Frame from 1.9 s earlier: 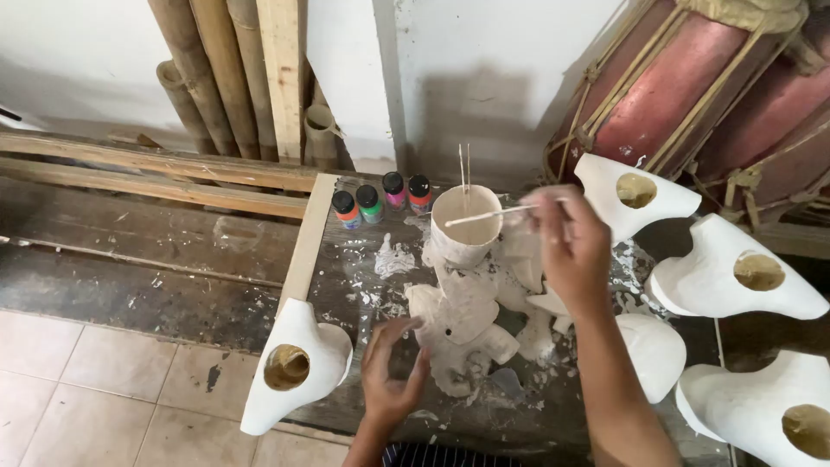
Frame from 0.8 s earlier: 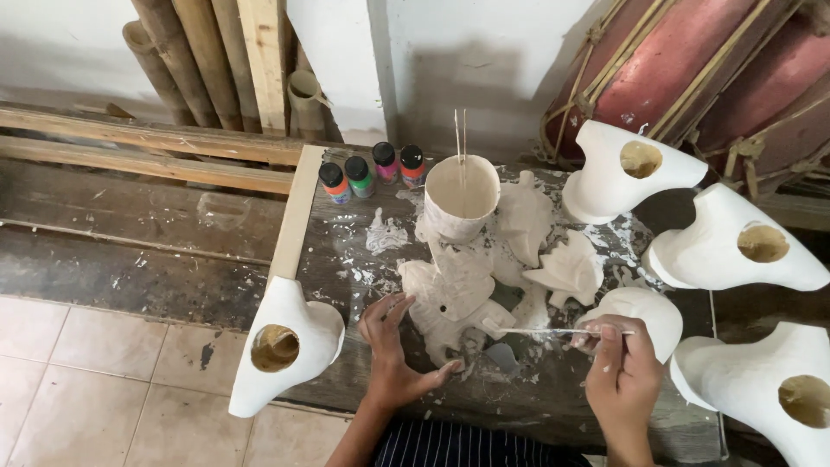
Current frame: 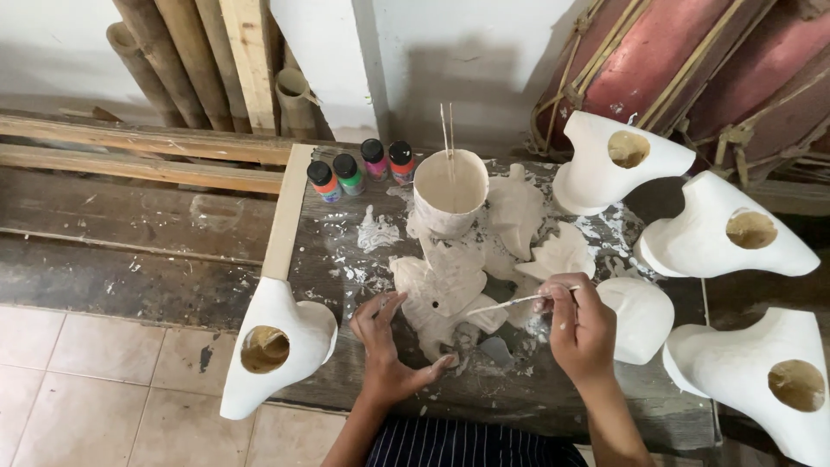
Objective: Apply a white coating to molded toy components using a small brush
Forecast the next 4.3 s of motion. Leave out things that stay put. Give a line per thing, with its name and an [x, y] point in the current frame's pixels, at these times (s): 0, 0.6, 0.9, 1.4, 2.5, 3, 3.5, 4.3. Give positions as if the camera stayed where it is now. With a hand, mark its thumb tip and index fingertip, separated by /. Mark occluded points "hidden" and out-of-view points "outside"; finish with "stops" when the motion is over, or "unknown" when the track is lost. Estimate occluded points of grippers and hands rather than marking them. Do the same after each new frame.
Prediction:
small white-coated paintbrush: [523, 300] [531, 309] [539, 303] [545, 300] [549, 285] [551, 282] [557, 288] [536, 280]
right hand: [559, 289]/[546, 290] [562, 298]/[549, 297] [575, 292]/[561, 290] [577, 287]/[565, 288] [582, 267]/[569, 275] [585, 265]/[574, 268] [592, 269]/[579, 275] [565, 267]/[556, 270]

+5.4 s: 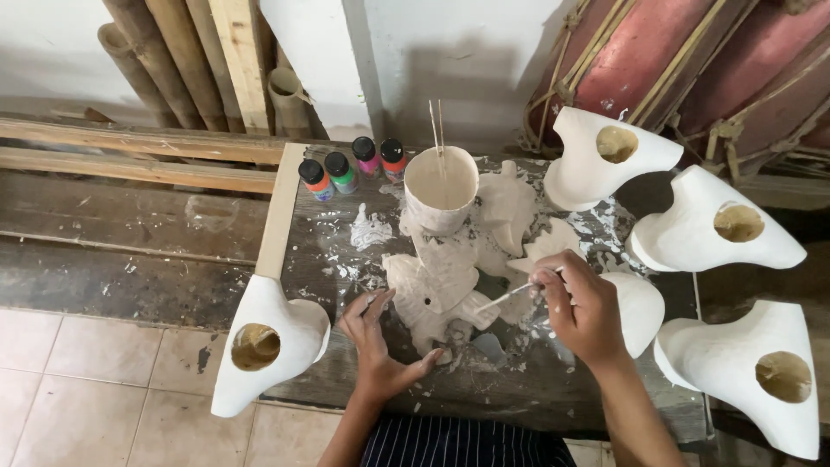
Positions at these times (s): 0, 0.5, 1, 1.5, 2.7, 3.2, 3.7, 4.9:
small white-coated paintbrush: [519, 289] [520, 297] [514, 305] [524, 329] [511, 290] [506, 282] [517, 278] [503, 264]
right hand: [546, 274]/[536, 281] [539, 281]/[532, 288] [530, 294]/[525, 299] [556, 322]/[540, 324] [534, 275]/[525, 281] [520, 260]/[515, 270] [536, 253]/[529, 261] [526, 239]/[517, 250]

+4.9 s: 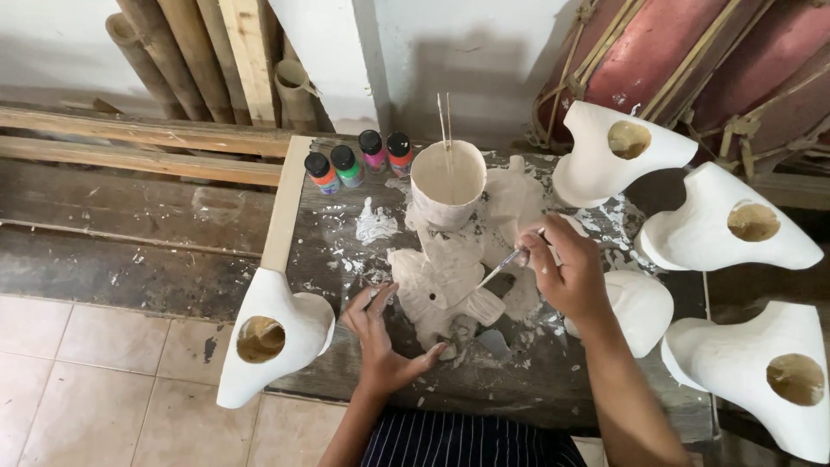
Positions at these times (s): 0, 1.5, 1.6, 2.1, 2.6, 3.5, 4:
small white-coated paintbrush: [508, 261] [503, 320] [518, 310] [530, 303] [531, 308] [522, 325] [512, 336]
right hand: [533, 236]/[523, 246] [532, 324]/[524, 323] [556, 320]/[547, 318] [570, 312]/[558, 308] [576, 318]/[562, 312] [563, 339]/[556, 334] [547, 351]/[541, 343]

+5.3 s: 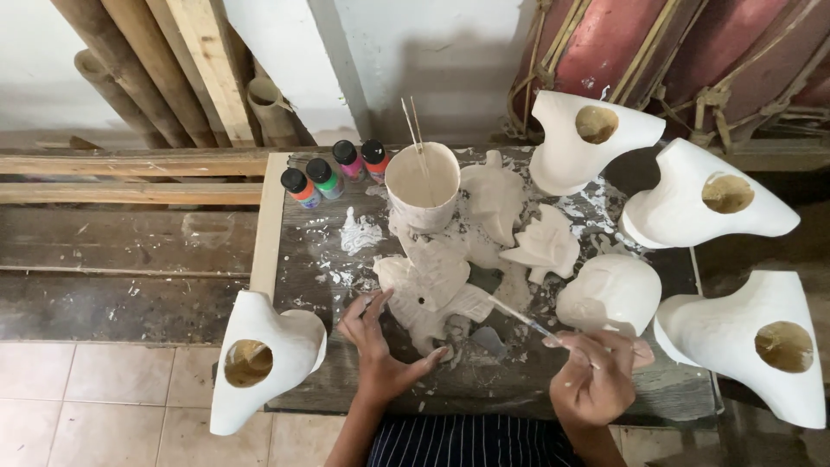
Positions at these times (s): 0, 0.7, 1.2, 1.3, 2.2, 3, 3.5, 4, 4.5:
small white-coated paintbrush: [536, 327] [508, 344] [526, 346] [537, 336] [531, 336] [513, 331] [497, 335] [496, 311] [509, 290]
right hand: [583, 342]/[573, 336] [547, 355]/[532, 353] [551, 379]/[551, 351] [581, 351]/[573, 343] [566, 343]/[558, 339] [545, 343]/[539, 336] [531, 344]/[522, 339] [534, 318]/[524, 314] [551, 298]/[542, 292]

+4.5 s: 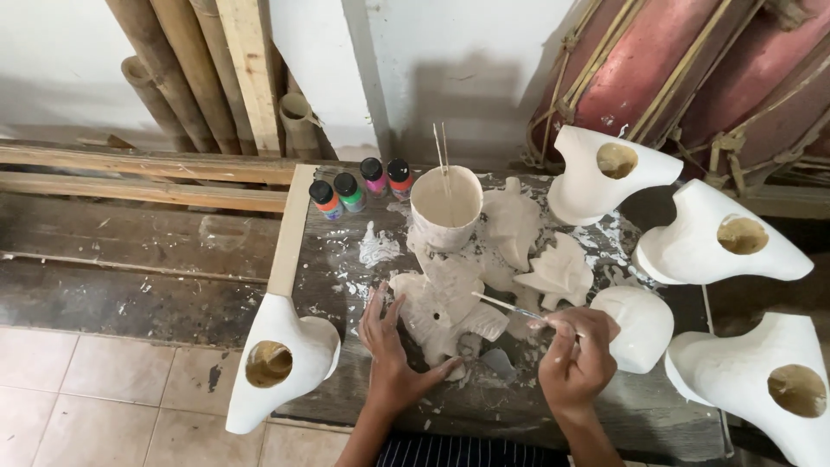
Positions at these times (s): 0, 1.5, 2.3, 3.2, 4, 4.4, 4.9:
small white-coated paintbrush: [525, 311] [516, 313] [510, 299] [490, 293] [501, 306] [503, 308] [525, 305]
right hand: [567, 322]/[558, 316] [552, 332]/[545, 325] [547, 311]/[538, 307] [526, 294]/[520, 292] [533, 317]/[530, 315] [539, 323]/[534, 321] [557, 324]/[551, 318]

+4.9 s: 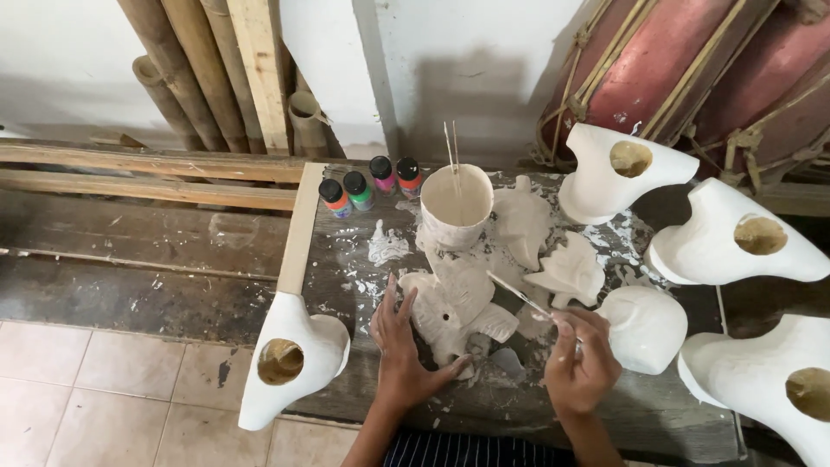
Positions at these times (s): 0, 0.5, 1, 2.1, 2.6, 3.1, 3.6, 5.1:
small white-coated paintbrush: [534, 305] [529, 320] [506, 338] [542, 329] [512, 351] [521, 347] [522, 349] [531, 350]
right hand: [567, 325]/[561, 319] [566, 345]/[558, 339] [543, 362]/[534, 360] [575, 352]/[568, 346] [546, 376]/[541, 370] [556, 369]/[549, 368] [556, 366]/[549, 364] [572, 374]/[564, 367]

